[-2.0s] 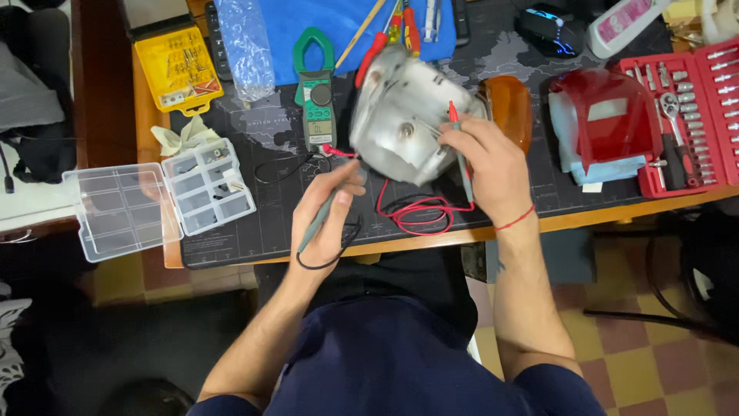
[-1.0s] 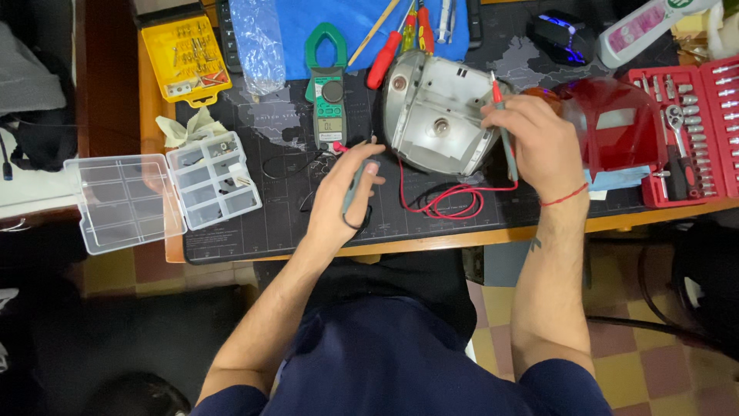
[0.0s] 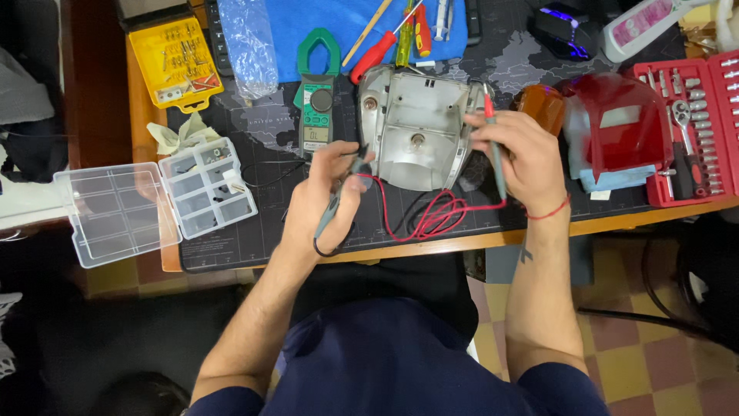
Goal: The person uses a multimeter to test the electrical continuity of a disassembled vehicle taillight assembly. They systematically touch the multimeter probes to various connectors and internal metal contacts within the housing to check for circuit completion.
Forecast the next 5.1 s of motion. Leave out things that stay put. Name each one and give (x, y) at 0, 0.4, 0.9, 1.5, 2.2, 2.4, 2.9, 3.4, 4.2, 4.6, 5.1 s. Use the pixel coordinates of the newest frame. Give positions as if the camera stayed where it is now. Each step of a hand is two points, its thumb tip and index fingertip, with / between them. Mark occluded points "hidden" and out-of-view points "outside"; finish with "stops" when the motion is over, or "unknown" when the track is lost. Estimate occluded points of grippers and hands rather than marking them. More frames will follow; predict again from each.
red-tipped multimeter probe with red lead: (494, 147) (489, 172) (476, 167) (467, 158) (468, 149) (465, 149) (465, 149) (466, 145) stops
gray multimeter probe with black lead: (339, 195) (376, 156) (383, 135) (378, 144) (386, 150) (388, 157) stops
left hand: (355, 179)/(361, 150) (399, 154)/(404, 141) (396, 133)/(402, 126) (390, 140)/(395, 138) (396, 150)/(399, 143) (398, 159)/(400, 149) stops
right hand: (472, 138)/(465, 136) (469, 166)/(450, 145) (456, 157)/(463, 156) (447, 147)/(455, 146) (450, 140)/(458, 141) (446, 141)/(456, 141) (448, 138)/(456, 142) (451, 132)/(459, 138) (448, 132)/(454, 135) (454, 132)/(458, 135) (456, 131)/(459, 135)

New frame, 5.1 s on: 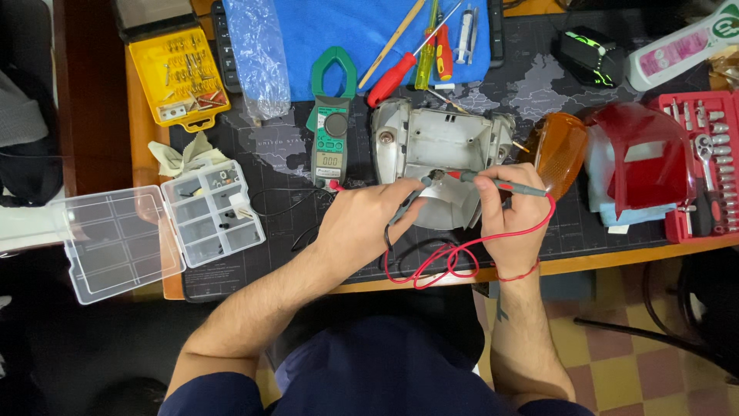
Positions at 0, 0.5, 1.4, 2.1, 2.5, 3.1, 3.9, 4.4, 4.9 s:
red-tipped multimeter probe with red lead: (495, 183) (496, 183) (496, 184) (495, 185) (494, 186) (497, 188) (511, 197) (495, 199) (415, 159)
gray multimeter probe with black lead: (409, 201) (412, 204) (411, 205) (411, 204) (411, 203) (411, 206) (406, 203) (327, 159) (341, 154)
left hand: (417, 201)/(420, 187) (419, 205)/(421, 192) (418, 204)/(422, 191) (417, 203)/(421, 190) (417, 203)/(421, 189) (417, 204)/(420, 193) (414, 203)/(420, 191) (345, 166)/(350, 148) (347, 160)/(352, 147)
right hand: (482, 172)/(484, 174) (482, 170)/(483, 174) (482, 173)/(482, 175) (481, 173)/(483, 175) (481, 175)/(484, 177) (482, 178)/(486, 179) (496, 186)/(497, 185) (485, 191)/(481, 181) (395, 149)/(402, 146)

